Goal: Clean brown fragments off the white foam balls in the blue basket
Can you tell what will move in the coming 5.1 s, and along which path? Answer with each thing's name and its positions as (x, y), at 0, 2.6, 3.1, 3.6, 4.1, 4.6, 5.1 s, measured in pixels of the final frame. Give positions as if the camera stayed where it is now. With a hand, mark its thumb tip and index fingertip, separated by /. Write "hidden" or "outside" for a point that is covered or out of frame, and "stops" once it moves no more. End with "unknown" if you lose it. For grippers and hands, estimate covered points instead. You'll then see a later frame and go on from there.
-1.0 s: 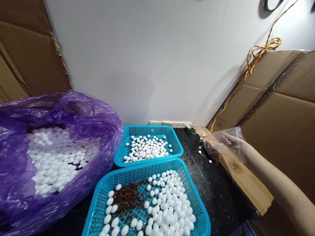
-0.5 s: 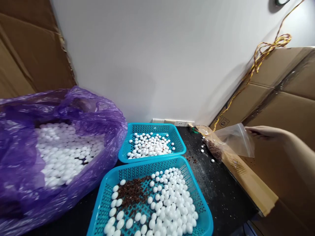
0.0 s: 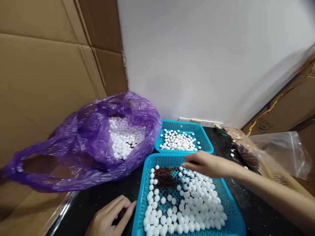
white foam ball: hidden hidden hidden hidden hidden (180, 204) (187, 176)
right hand: (183, 165)/(195, 172) outside outside outside (184, 200)/(178, 200) (184, 204)/(181, 204) (190, 181)/(186, 175)

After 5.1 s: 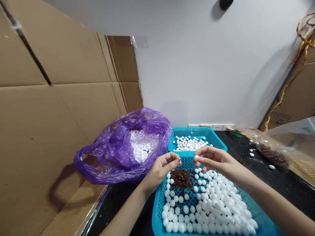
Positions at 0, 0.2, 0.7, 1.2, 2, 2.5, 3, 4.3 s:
white foam ball: (196, 158) (184, 157) (181, 159) (180, 159) (178, 158) (178, 157) (177, 157) hidden
small brown fragment: (179, 160) (176, 160) (177, 168) (177, 166) hidden hidden hidden hidden
left hand: (181, 161)/(181, 163) (176, 160)/(178, 165) (177, 162)/(181, 165) (178, 163)/(181, 164) (179, 160)/(182, 161) (178, 160)/(181, 161) (174, 157)/(176, 158) (184, 166)/(179, 176)
right hand: (197, 160)/(195, 159) (187, 157)/(183, 157) (184, 160)/(179, 156) (183, 161)/(179, 157) (180, 159)/(176, 154) (180, 158)/(177, 155) (179, 158)/(176, 155) (195, 137)/(197, 135)

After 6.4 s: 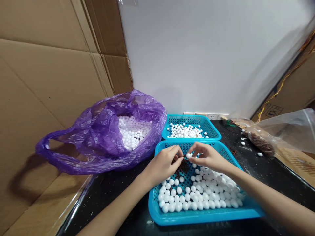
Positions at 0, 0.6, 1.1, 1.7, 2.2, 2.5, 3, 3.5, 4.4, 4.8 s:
white foam ball: (188, 156) (188, 152) (188, 156) (188, 157) (187, 159) (186, 159) (197, 138) hidden hidden hidden
left hand: (182, 159)/(183, 160) (185, 162)/(187, 164) (185, 162)/(188, 164) (186, 162)/(187, 164) (186, 162)/(182, 160) (185, 161)/(182, 160) (186, 162)/(182, 163) (184, 165)/(180, 166) (175, 168)/(177, 168) (177, 169)/(178, 165)
right hand: (188, 159)/(190, 156) (190, 152)/(187, 152) (191, 156)/(187, 156) (190, 158)/(187, 159) (189, 160)/(186, 160) (189, 160)/(185, 159) (198, 139)/(199, 137) (201, 136)/(199, 131) (192, 171)/(187, 168) (193, 181)/(195, 179)

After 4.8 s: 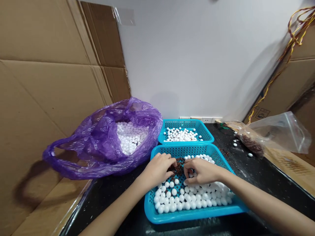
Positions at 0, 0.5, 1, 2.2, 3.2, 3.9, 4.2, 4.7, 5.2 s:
white foam ball: hidden (185, 183) (183, 179) (183, 167) (183, 167) (181, 161) (181, 163) stops
left hand: (173, 172)/(174, 168) (172, 171)/(172, 171) (172, 167)/(173, 170) (180, 170)/(181, 169) (176, 167)/(182, 165) (180, 169)/(180, 167) (180, 169)/(179, 168) stops
right hand: (187, 183)/(190, 180) (187, 188)/(186, 183) (185, 181)/(185, 179) (184, 171)/(182, 167) (184, 170)/(183, 166) (183, 161)/(181, 161) (183, 164)/(180, 163) (183, 164)/(179, 164) (182, 165)/(180, 166)

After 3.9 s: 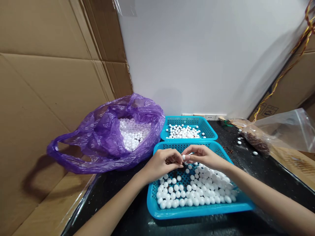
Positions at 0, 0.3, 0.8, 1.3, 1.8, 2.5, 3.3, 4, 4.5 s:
left hand: (182, 166)/(183, 164) (182, 166)/(182, 165) (181, 166)/(180, 166) (180, 165)/(180, 167) (183, 166)/(185, 162) (183, 166)/(185, 163) (181, 164)/(186, 159) (183, 165)/(185, 163) (178, 155)/(180, 153)
right hand: (185, 158)/(183, 158) (185, 160)/(182, 160) (185, 161)/(182, 161) (185, 162)/(183, 162) (185, 161)/(184, 161) (186, 163)/(184, 163) (186, 161)/(183, 161) (186, 164)/(185, 164) (197, 136)/(196, 137)

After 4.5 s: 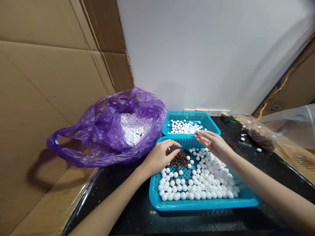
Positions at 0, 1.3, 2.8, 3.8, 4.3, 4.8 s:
white foam ball: hidden (187, 163) (184, 152) (184, 154) (184, 156) (183, 157)
left hand: (179, 151)/(181, 149) (175, 162)/(175, 165) (182, 160)/(184, 160) (183, 159)/(183, 159) (184, 162)/(180, 160) (183, 162)/(179, 160)
right hand: (199, 132)/(198, 132) (188, 162)/(188, 163) (188, 153)/(184, 151) (187, 156)/(184, 154) (186, 158)/(184, 155) (186, 160)/(183, 158)

